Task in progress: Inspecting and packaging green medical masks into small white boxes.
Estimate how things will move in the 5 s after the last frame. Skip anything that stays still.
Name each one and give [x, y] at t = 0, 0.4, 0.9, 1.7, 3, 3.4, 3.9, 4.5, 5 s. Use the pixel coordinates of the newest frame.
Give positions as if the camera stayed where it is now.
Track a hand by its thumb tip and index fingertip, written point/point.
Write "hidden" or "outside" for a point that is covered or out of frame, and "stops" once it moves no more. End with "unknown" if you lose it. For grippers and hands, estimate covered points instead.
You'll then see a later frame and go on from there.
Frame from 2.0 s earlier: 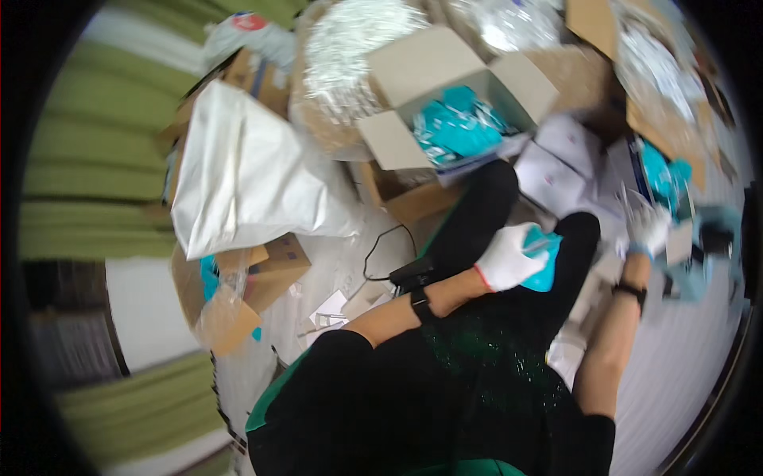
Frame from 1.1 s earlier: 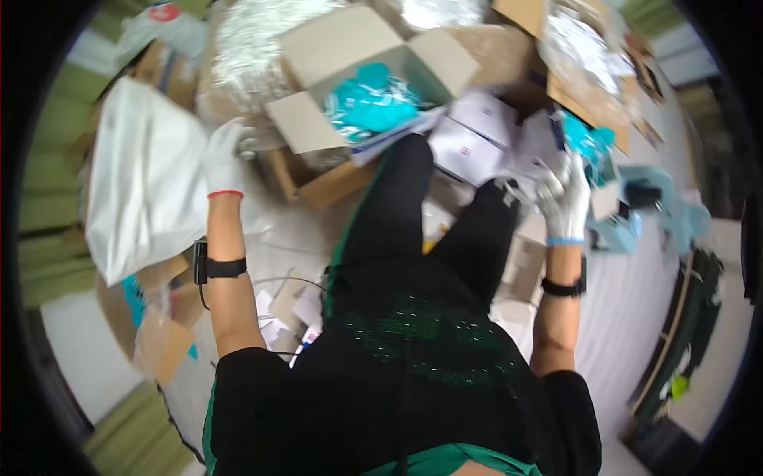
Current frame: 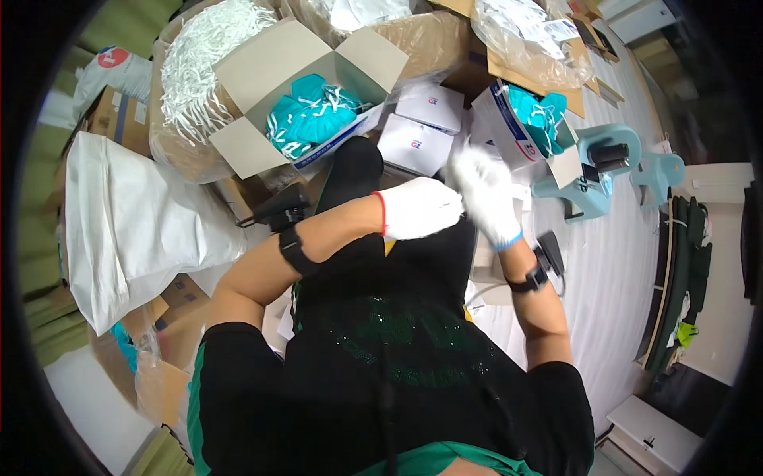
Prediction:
bunch of white ear straps: [459, 181] [445, 307] [534, 240] [379, 190] hidden hidden hidden hidden hidden
stack of teal masks: hidden hidden hidden hidden [317, 118] [308, 115] [358, 160] [398, 140] [399, 167]
left hand: [455, 214]/[443, 220] [416, 316]/[404, 303] [258, 199]/[251, 212] [392, 208]/[369, 193] [317, 129]/[289, 120] [295, 98]/[290, 87] [369, 122]/[363, 90] [369, 156]/[361, 147] [407, 148]/[413, 114]
right hand: [461, 164]/[459, 181] [442, 313]/[469, 309] [524, 239]/[519, 243] [407, 171]/[363, 189] [454, 224]/[440, 226] [444, 222]/[433, 222] [383, 130]/[379, 124] [455, 136]/[455, 129] [426, 157]/[411, 154]

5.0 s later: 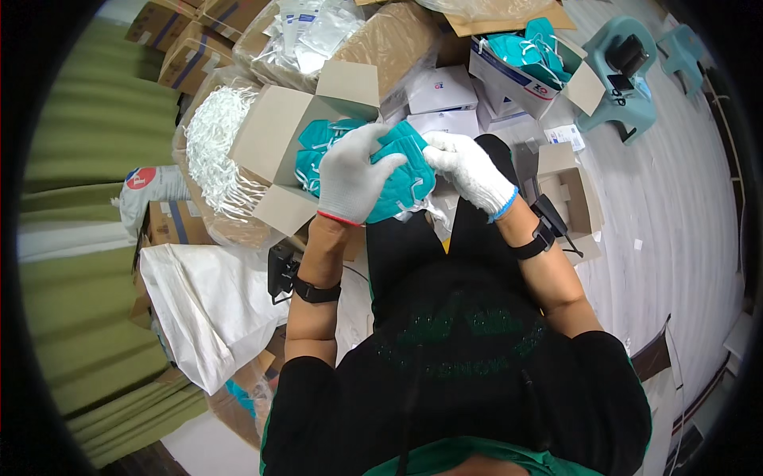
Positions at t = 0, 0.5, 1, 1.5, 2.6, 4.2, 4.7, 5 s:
stack of teal masks: [402, 176] [397, 136] [391, 133] [413, 130] [404, 156] [454, 175] [397, 154] [368, 150]
left hand: [399, 157]/[386, 125] [381, 147]/[377, 130] [370, 142]/[376, 131] [404, 170]/[407, 148] [410, 169]/[412, 164] [423, 171]/[435, 197] [379, 132]/[372, 125] [362, 127]/[345, 128]
right hand: [423, 155]/[412, 158] [432, 131]/[419, 125] [422, 159]/[420, 169] [438, 149]/[433, 161] [448, 183]/[450, 191] [455, 164]/[428, 157] [426, 134]/[425, 140] [418, 162]/[434, 183]

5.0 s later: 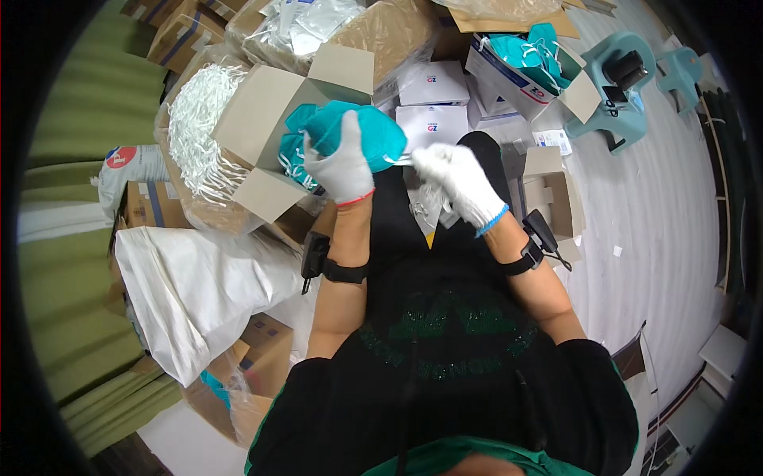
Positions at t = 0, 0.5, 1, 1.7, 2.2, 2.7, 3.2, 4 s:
stack of teal masks: [361, 137] [422, 164] [265, 226] hidden hidden hidden hidden hidden
bunch of white ear straps: hidden [443, 108] [542, 110] [467, 120] [468, 115] [458, 122] [457, 144] [563, 128]
left hand: [357, 113]/[338, 113] [439, 159]/[431, 158] [253, 248]/[241, 237] [193, 249]/[189, 242] [456, 160]/[425, 109] [426, 133]/[431, 126] [455, 169]/[450, 170] [306, 183]/[310, 197]
right hand: [413, 153]/[426, 176] [443, 100]/[446, 100] [499, 98]/[504, 96] [486, 59]/[486, 82] [481, 48]/[492, 77] [480, 68]/[491, 94] [460, 109]/[454, 129] [573, 78]/[582, 111]

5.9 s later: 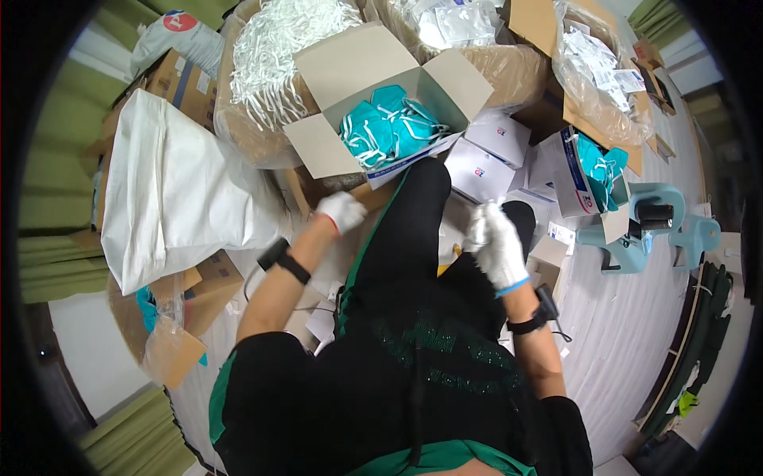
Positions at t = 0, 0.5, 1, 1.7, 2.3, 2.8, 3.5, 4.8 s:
bunch of white ear straps: [479, 224] [412, 213] [289, 95] hidden hidden hidden hidden hidden
stack of teal masks: hidden hidden hidden [396, 131] [400, 131] [397, 122] [421, 173] [455, 186]
left hand: [348, 193]/[354, 200] [413, 215]/[413, 205] [292, 85]/[304, 90] [384, 139]/[385, 114] [391, 120]/[382, 113] [386, 101]/[391, 94] [421, 111]/[419, 134] [501, 198]/[503, 190]
right hand: [492, 204]/[481, 215] [436, 207]/[400, 209] [491, 249]/[482, 251] [513, 250]/[501, 250] [516, 249]/[503, 249] [494, 204]/[488, 203] [517, 198]/[517, 204] [498, 208]/[497, 204]

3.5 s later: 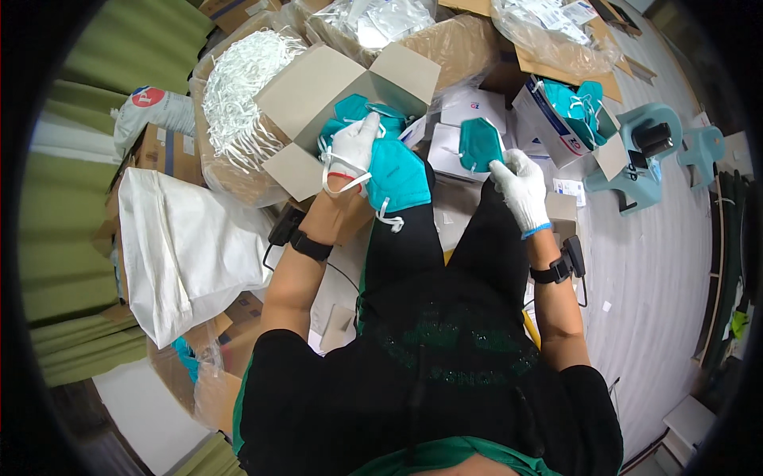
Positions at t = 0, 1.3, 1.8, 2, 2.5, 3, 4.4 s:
stack of teal masks: [393, 169] [418, 170] [470, 146] [464, 150] [508, 198] [568, 170] [510, 176]
left hand: [374, 113]/[381, 134] [466, 167]/[468, 159] [405, 128]/[462, 146] [462, 155]/[471, 159] [471, 184]/[479, 181] [454, 199]/[447, 165] [496, 162]/[520, 185]
right hand: [494, 164]/[497, 170] [467, 177]/[465, 173] [510, 157]/[510, 153] [500, 153]/[502, 142] [523, 202]/[513, 175] [576, 183]/[554, 161] [530, 164]/[491, 144]

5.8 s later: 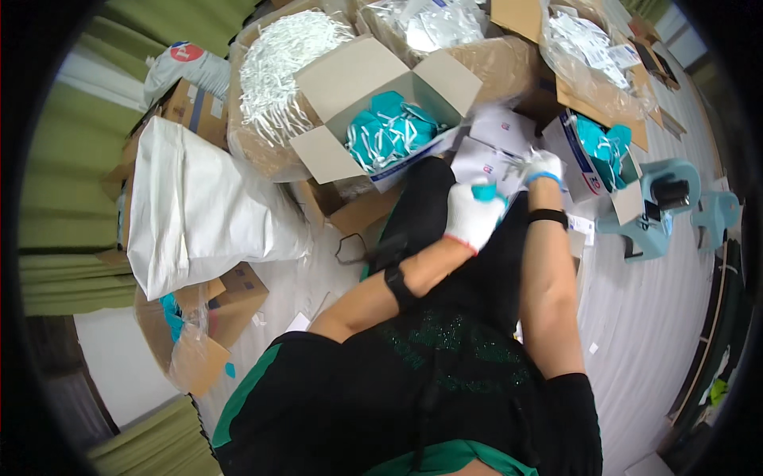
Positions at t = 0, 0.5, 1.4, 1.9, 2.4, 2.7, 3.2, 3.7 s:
stack of teal masks: [486, 194] [210, 210] hidden hidden hidden hidden hidden hidden
bunch of white ear straps: [522, 167] [550, 221] [505, 173] [500, 183] [499, 179] [496, 177] [486, 176] [479, 302]
left hand: [469, 196]/[466, 197] [188, 212]/[191, 205] [383, 169]/[387, 152] [488, 196]/[490, 166] [474, 179]/[486, 183] [453, 160]/[465, 157] [481, 182]/[485, 179] [449, 306]/[441, 302]
right hand: [502, 147]/[501, 150] [546, 216]/[544, 217] [531, 135]/[523, 138] [520, 140]/[512, 141] [524, 138]/[517, 144] [507, 156]/[499, 155] [489, 165]/[485, 165] [489, 301]/[496, 311]

